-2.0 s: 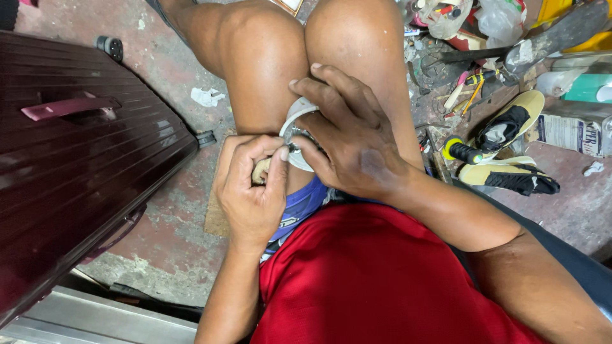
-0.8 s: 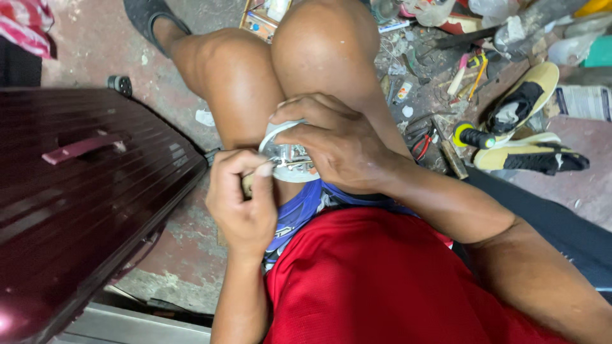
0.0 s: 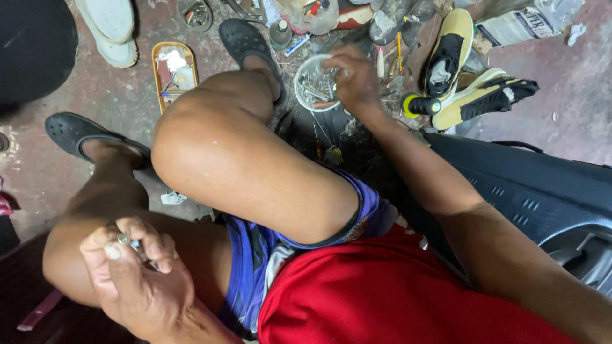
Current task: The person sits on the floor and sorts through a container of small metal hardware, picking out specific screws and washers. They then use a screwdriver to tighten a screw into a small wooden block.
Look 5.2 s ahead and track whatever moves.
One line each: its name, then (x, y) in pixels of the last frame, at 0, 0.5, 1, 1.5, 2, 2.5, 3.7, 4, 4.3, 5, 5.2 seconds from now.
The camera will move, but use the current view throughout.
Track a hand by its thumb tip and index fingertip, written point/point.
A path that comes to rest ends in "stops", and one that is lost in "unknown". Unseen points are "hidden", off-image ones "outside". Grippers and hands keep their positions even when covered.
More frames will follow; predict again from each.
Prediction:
white plastic cup of screws: (318, 83) (310, 74) (287, 69) hidden hidden hidden hidden hidden hidden hidden hidden
small wooden block: hidden hidden hidden hidden (139, 242) (144, 262) (161, 239) (166, 236) (165, 243) (157, 270) (159, 266)
small metal screw with washer: (128, 241) (135, 178) (143, 188) (154, 200) (165, 212) (177, 223) (185, 242) (184, 236) (184, 241) (186, 256) (180, 256)
left hand: (111, 251)/(123, 248) (127, 185)/(135, 182) (132, 193)/(142, 180) (162, 209)/(165, 204) (151, 220)/(155, 214) (169, 229)/(156, 228) (131, 231)/(120, 195) (142, 228)/(116, 197) (149, 231)/(117, 203) (136, 274)/(116, 246) (144, 264)/(125, 251)
right hand: (340, 71)/(322, 65) (325, 74)/(319, 65) (290, 50)/(290, 43) (172, 224)/(147, 210) (182, 211)/(170, 200) (192, 223)/(174, 215) (197, 237)/(192, 237) (194, 234)/(189, 232) (192, 238)/(185, 235) (198, 254)/(190, 251) (193, 254)/(184, 253)

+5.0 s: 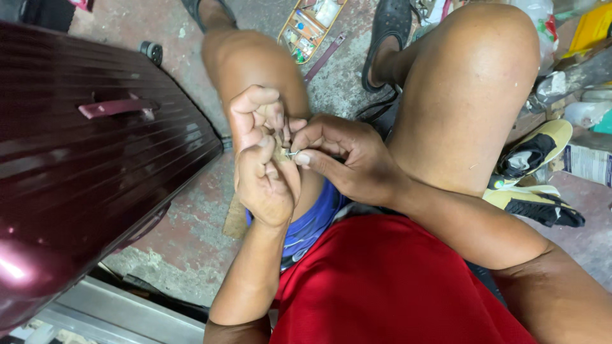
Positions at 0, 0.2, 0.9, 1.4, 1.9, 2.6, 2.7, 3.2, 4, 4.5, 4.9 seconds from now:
small wooden block: (282, 145) (280, 143) (287, 133) (298, 128) (302, 122) (307, 122) (307, 120) (311, 118) stops
small metal screw with washer: (292, 154) (289, 150) (302, 144) (308, 131) (316, 128) (318, 128) (316, 128) (317, 124) (317, 122) (317, 121) hidden
left hand: (264, 134)/(266, 97) (272, 132)/(261, 108) (288, 149)/(271, 121) (298, 141)/(279, 121) (305, 136)/(285, 116) (308, 135)/(291, 115) (309, 134)/(291, 116) (311, 133)/(294, 113) (310, 131)/(293, 113) (309, 130)/(294, 113) (310, 133)/(293, 121)
right hand: (304, 159)/(299, 152) (301, 157)/(297, 150) (311, 146)/(310, 139) (321, 133)/(318, 129) (328, 134)/(329, 124) (324, 122)/(329, 123) (323, 122)/(328, 124) (322, 114)/(330, 127) (321, 122)/(327, 132) (329, 119)/(328, 133) (322, 125)/(325, 138)

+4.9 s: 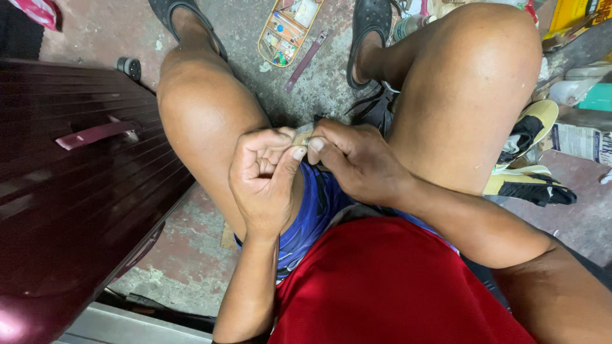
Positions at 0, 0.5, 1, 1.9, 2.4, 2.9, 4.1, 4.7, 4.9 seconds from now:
small wooden block: (302, 136) (303, 135) (307, 138) (276, 123) (279, 103) (259, 77) (338, 94) stops
small metal screw with washer: hidden hidden hidden (283, 141) (282, 118) (263, 90) (340, 110) (345, 120) (347, 119)
red-handled screwdriver: hidden hidden hidden hidden (406, 157) (406, 157) (480, 151) (388, 141) (389, 141)
left hand: (301, 151)/(282, 142) (302, 151)/(285, 140) (303, 153)/(287, 142) (277, 147)/(279, 114) (267, 105)/(283, 107) (247, 81)/(263, 86) (329, 91)/(353, 79) (339, 100)/(351, 88) (339, 99)/(353, 87)
right hand: (313, 144)/(316, 155) (318, 148)/(314, 151) (324, 137)/(323, 167) (507, 119)/(514, 115) (438, 157)/(444, 161) (395, 168)/(397, 172) (477, 149)/(482, 114) (407, 160)/(403, 131) (405, 158)/(402, 127)

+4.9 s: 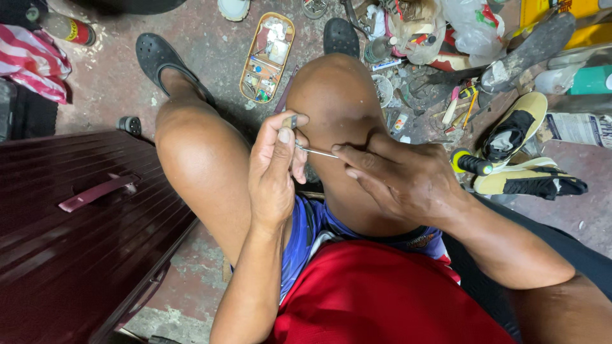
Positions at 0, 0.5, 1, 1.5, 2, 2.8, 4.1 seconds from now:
small wooden block: (289, 127) (288, 126) (293, 130) (292, 130) (295, 134) (298, 136) (283, 137)
red-handled screwdriver: (344, 159) (361, 156) (354, 157) (352, 156) (351, 157) (365, 163) (335, 150)
left hand: (285, 130)/(300, 116) (289, 131)/(300, 118) (293, 134)/(302, 121) (294, 133)/(302, 121) (297, 138)/(303, 124) (298, 140)/(304, 127) (279, 143)/(291, 124)
right hand: (357, 173)/(342, 148) (364, 169)/(339, 148) (364, 171)/(341, 153) (363, 170)/(340, 151) (371, 171)/(339, 152) (348, 164)/(333, 166) (314, 155)/(309, 136)

